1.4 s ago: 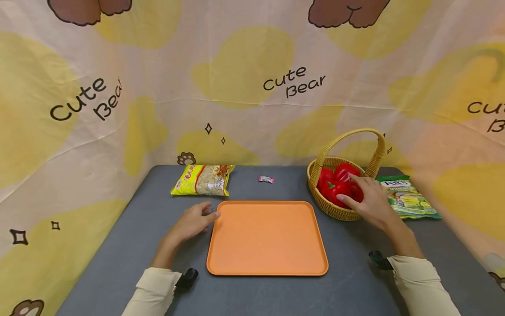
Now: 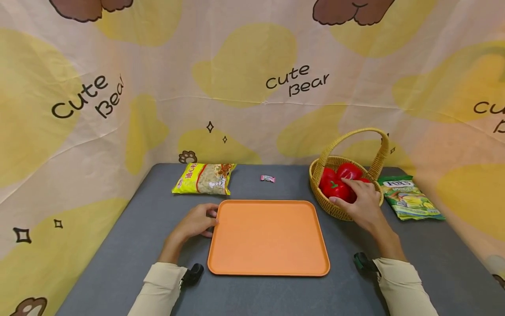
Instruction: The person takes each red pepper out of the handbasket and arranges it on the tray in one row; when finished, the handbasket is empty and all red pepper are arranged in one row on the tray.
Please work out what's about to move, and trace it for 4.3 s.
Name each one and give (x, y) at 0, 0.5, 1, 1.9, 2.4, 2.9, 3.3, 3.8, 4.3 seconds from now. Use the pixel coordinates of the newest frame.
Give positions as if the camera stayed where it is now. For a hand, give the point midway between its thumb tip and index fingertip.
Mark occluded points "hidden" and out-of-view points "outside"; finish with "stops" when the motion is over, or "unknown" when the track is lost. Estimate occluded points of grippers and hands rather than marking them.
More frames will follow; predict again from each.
red bell pepper: (339, 191) (340, 186) (328, 185) (276, 201) (251, 206) (235, 206) (229, 207) stops
right hand: (335, 190) (338, 182) (331, 183) (276, 201) (252, 206) (236, 206) (230, 206) stops

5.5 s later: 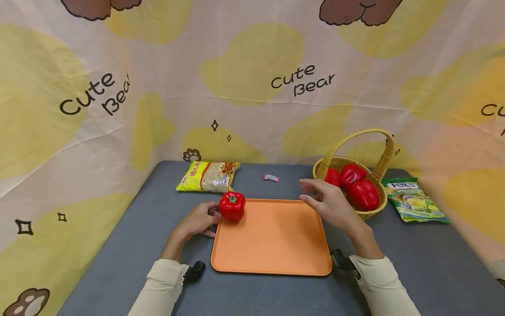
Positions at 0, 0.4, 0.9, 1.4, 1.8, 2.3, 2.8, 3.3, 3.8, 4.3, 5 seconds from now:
red bell pepper: (364, 195) (364, 195) (360, 191) (358, 185) (357, 191) (358, 192) (362, 184) (355, 179) (327, 187) (300, 190) (273, 201)
right hand: (297, 191) (325, 181) (351, 179) (353, 184) (351, 187) (353, 186) (358, 176) (355, 172) (328, 180) (301, 187) (274, 200)

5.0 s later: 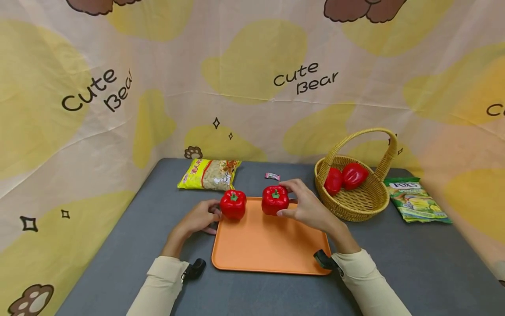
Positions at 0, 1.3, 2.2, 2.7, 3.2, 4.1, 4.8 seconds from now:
red bell pepper: (275, 200) (257, 205) stops
right hand: (275, 199) (258, 204) (266, 203) (293, 203) (324, 193) (336, 171) (331, 173)

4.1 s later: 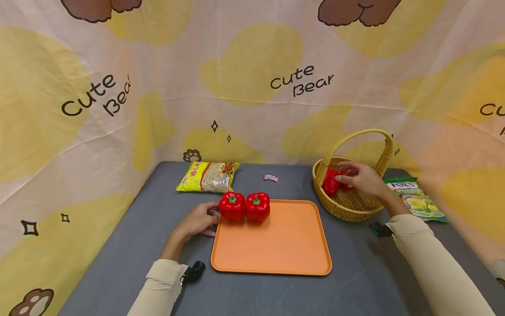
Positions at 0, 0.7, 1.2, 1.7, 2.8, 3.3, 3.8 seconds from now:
red bell pepper: (331, 182) (331, 183) (331, 184) (333, 186) (339, 188) (341, 186) (331, 186)
right hand: (334, 172) (328, 174) (329, 179) (331, 181) (337, 183) (339, 181) (330, 182)

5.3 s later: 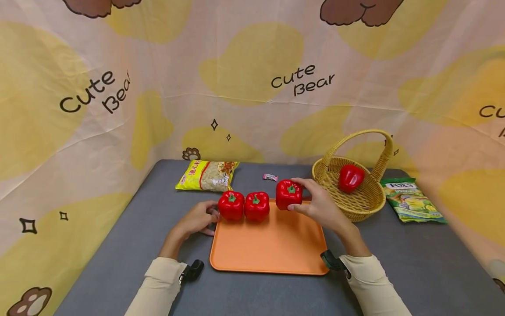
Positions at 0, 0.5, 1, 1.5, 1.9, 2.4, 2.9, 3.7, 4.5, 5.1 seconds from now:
red bell pepper: (289, 195) (285, 202) (286, 203) (285, 203) stops
right hand: (287, 194) (283, 200) (284, 201) (283, 203) (282, 204) (281, 205) (287, 199) (335, 173) (345, 166) (346, 172)

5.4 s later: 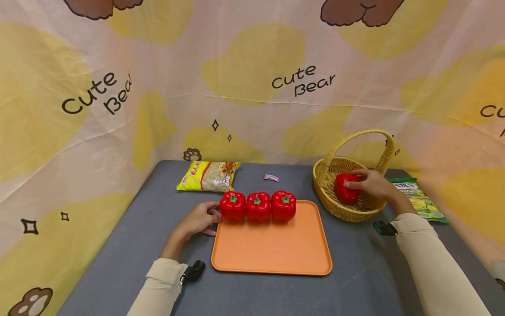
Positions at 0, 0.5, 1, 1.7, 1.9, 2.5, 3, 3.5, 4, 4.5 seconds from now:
red bell pepper: (347, 188) (348, 188) (349, 189) (352, 190) (352, 190) (348, 189) (339, 191) (326, 196) (314, 204) (310, 207)
right hand: (347, 178) (347, 181) (348, 184) (350, 179) (349, 180) (344, 184) (335, 186) (320, 193) (308, 202) (305, 206)

